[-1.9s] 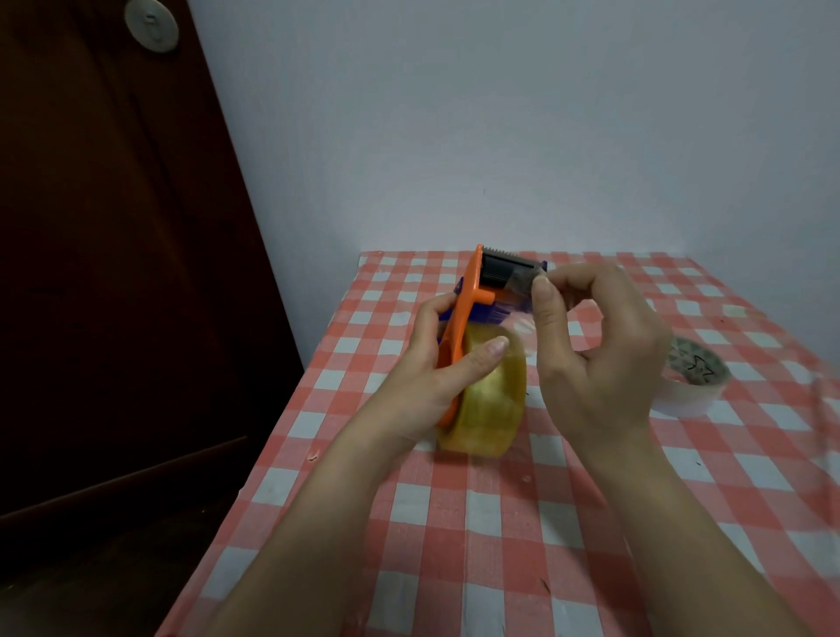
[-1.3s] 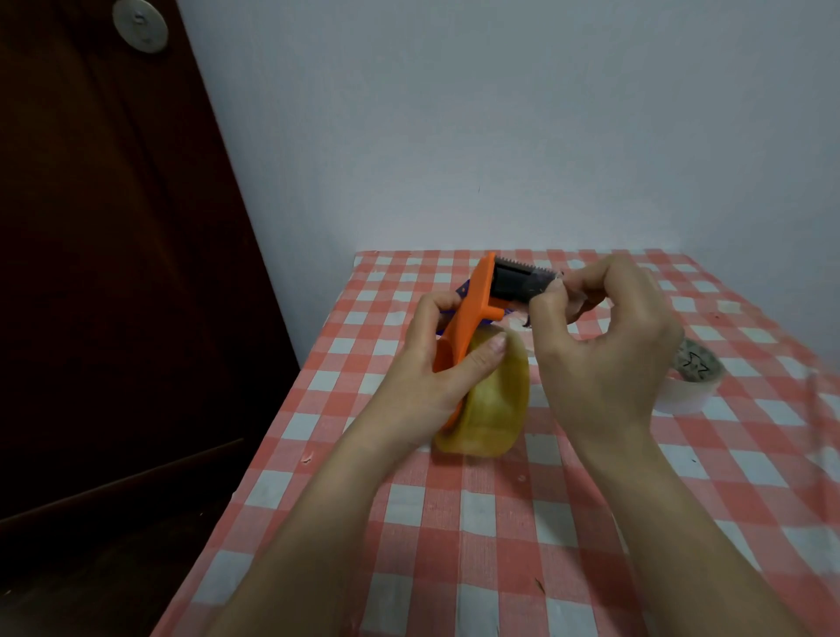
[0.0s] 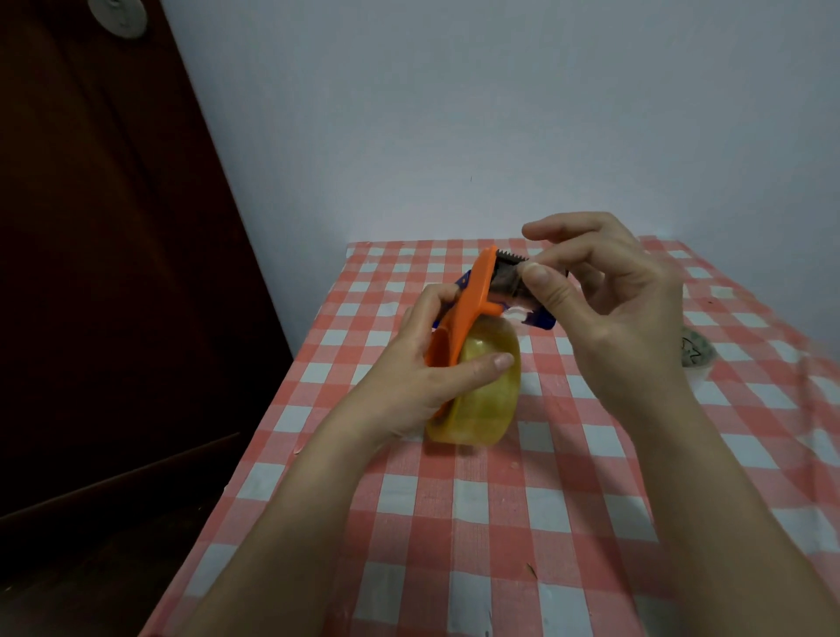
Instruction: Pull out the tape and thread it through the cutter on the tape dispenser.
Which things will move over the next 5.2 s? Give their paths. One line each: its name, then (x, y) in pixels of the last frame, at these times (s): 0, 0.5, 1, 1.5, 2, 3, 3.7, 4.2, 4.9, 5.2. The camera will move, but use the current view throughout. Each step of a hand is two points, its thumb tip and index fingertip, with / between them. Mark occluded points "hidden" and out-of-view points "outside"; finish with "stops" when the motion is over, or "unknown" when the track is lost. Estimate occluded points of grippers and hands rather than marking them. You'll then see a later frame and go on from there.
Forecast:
left hand: (510, 352)/(488, 295) (517, 370)/(488, 299) (507, 372)/(484, 300) (507, 328)/(490, 300) (515, 330)/(487, 295) (525, 367)/(491, 282) (512, 379)/(471, 279) (507, 347)/(472, 278) (512, 354)/(473, 279) (509, 369)/(468, 274)
right hand: (528, 265)/(527, 271) (515, 266)/(515, 264) (519, 260)/(521, 251) (507, 261)/(506, 254) (522, 256)/(516, 254) (527, 248)/(528, 250) (523, 255)/(519, 262) (531, 247)/(533, 253) (548, 244)/(543, 244) (537, 243)/(535, 257)

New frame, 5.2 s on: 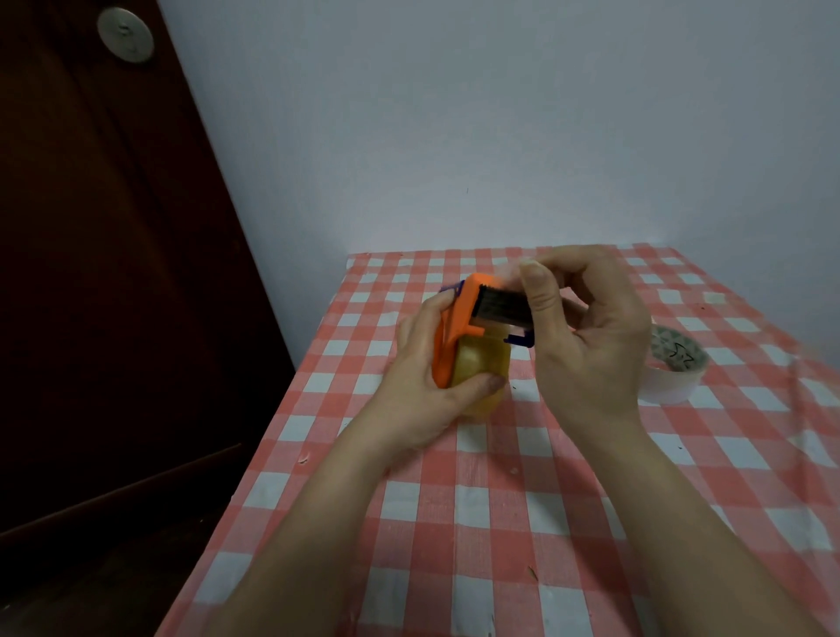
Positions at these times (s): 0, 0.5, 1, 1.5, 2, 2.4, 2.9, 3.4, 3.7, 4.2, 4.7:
left hand: (506, 376)/(465, 284) (504, 363)/(466, 281) (496, 359)/(464, 288) (474, 364)/(461, 284) (475, 358)/(464, 289) (471, 352)/(463, 283) (494, 307)/(465, 271) (485, 310)/(461, 272) (488, 314)/(463, 261) (490, 315)/(483, 271) (495, 320)/(490, 282)
right hand: (529, 256)/(528, 270) (531, 260)/(528, 267) (528, 259)/(529, 275) (525, 261)/(522, 276) (521, 260)/(522, 272) (519, 256)/(513, 269) (508, 261)/(506, 269) (495, 272)/(493, 280) (492, 274)/(493, 288) (490, 273)/(494, 288) (487, 283)/(493, 303)

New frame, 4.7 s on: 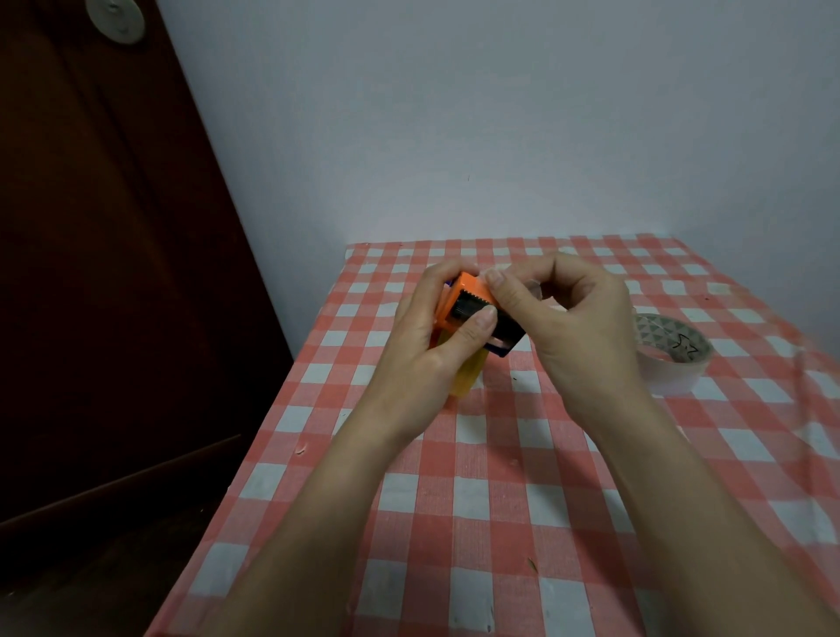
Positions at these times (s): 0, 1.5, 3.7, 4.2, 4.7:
orange and blue tape dispenser with yellowish tape roll: (471, 331) (452, 332) (450, 355) (456, 357) (460, 355)
left hand: (496, 309)/(491, 270) (450, 269)/(444, 262) (442, 256)/(451, 277) (460, 253)/(459, 280) (464, 250)/(480, 264)
right hand: (489, 271)/(495, 291) (543, 242)/(522, 273) unknown

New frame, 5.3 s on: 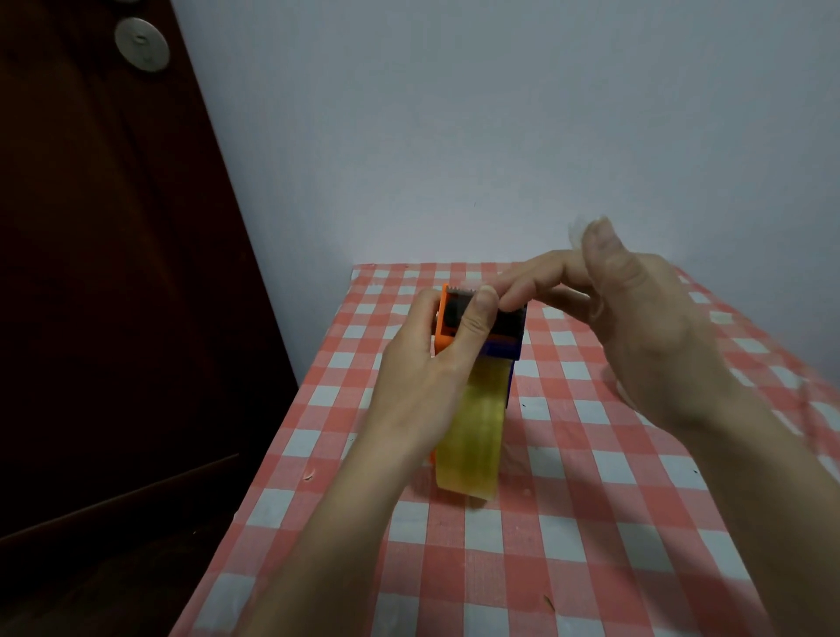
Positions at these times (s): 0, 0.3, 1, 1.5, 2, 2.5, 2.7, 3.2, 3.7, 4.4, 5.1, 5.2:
orange and blue tape dispenser with yellowish tape roll: (478, 384) (475, 386) (476, 378) (487, 385) (486, 387) (494, 404) (500, 409) (494, 412) (484, 414) (500, 431) (510, 447) (506, 442)
left hand: (486, 293)/(491, 300) (482, 298)/(492, 304) (487, 277)/(462, 252) (492, 298)/(495, 296) (469, 284)/(477, 291) (477, 289)/(472, 294) (481, 292)/(474, 296) (451, 280)/(445, 286) (452, 288)/(450, 301) (494, 309)/(487, 290) (502, 325)/(507, 307) (495, 316)/(497, 295)
right hand: (578, 215)/(499, 314) (612, 221)/(502, 295) (615, 236)/(503, 273) (611, 251)/(525, 299) (596, 273)/(548, 324) (570, 288)/(520, 335) (564, 288)/(515, 337) (553, 305)/(514, 361) (548, 304)/(517, 359) (635, 261)/(579, 274) (606, 231)/(522, 326) (599, 225)/(511, 316)

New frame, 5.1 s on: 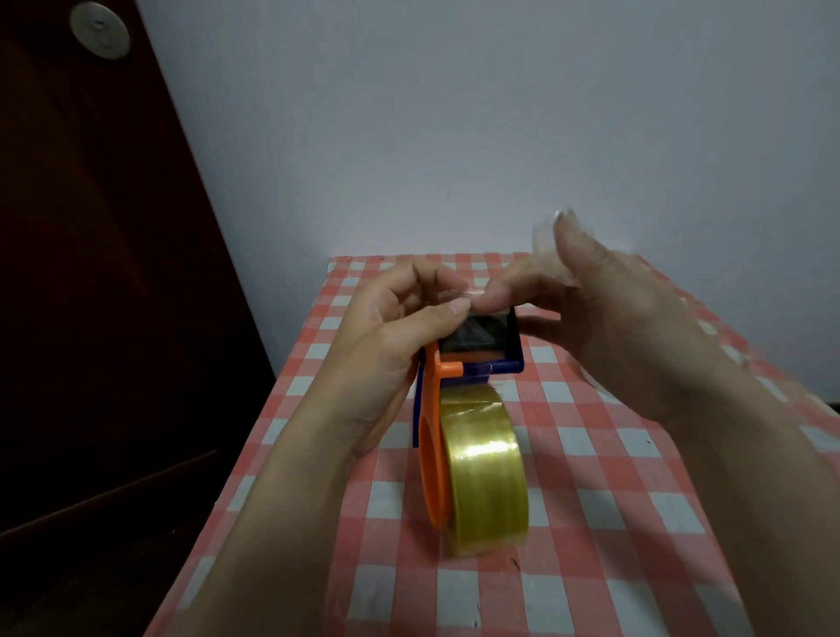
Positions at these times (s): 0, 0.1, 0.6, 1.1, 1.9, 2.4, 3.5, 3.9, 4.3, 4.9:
orange and blue tape dispenser with yellowish tape roll: (474, 420) (471, 416) (456, 374) (468, 386) (472, 391) (473, 396) (473, 398) (474, 399) (472, 396) (468, 391)
left hand: (466, 308)/(470, 292) (460, 300)/(461, 281) (447, 274)/(451, 261) (479, 292)/(492, 275) (473, 286)/(490, 279) (481, 272)/(500, 283) (476, 286)/(498, 284) (474, 292)/(491, 284) (468, 279)/(473, 295) (460, 300)/(471, 272)
right hand: (555, 219)/(483, 308) (549, 214)/(473, 300) (519, 206)/(458, 276) (501, 204)/(487, 277) (441, 257)/(427, 217) (438, 275)/(417, 244) (461, 278)/(422, 236) (456, 293)/(420, 231) (529, 166)/(465, 215) (507, 241)/(496, 263)

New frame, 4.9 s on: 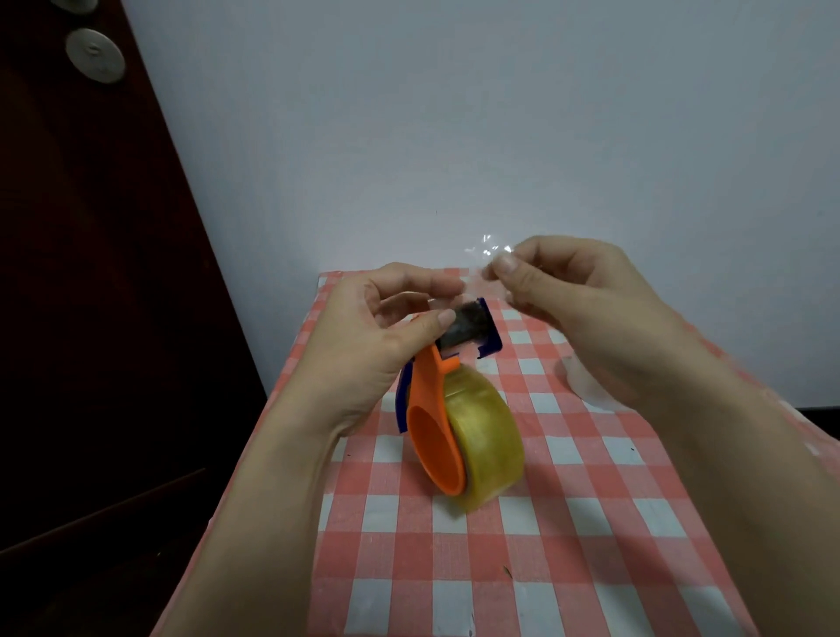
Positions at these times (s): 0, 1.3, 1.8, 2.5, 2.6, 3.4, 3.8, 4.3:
orange and blue tape dispenser with yellowish tape roll: (459, 405) (467, 411) (459, 401) (451, 392) (450, 392) (478, 355) (478, 343) (450, 345)
left hand: (451, 317)/(460, 292) (470, 326)/(463, 311) (465, 368)/(441, 304) (450, 380)/(417, 292) (446, 372)/(421, 300) (488, 362)/(436, 317) (484, 376)/(460, 347) (487, 360)/(447, 357)
right hand: (494, 263)/(484, 283) (459, 320)/(453, 310) (458, 284)/(424, 313) (481, 344)/(449, 346) (470, 380)/(443, 354) (490, 356)/(496, 342) (513, 337)/(516, 328) (565, 339)/(564, 322)

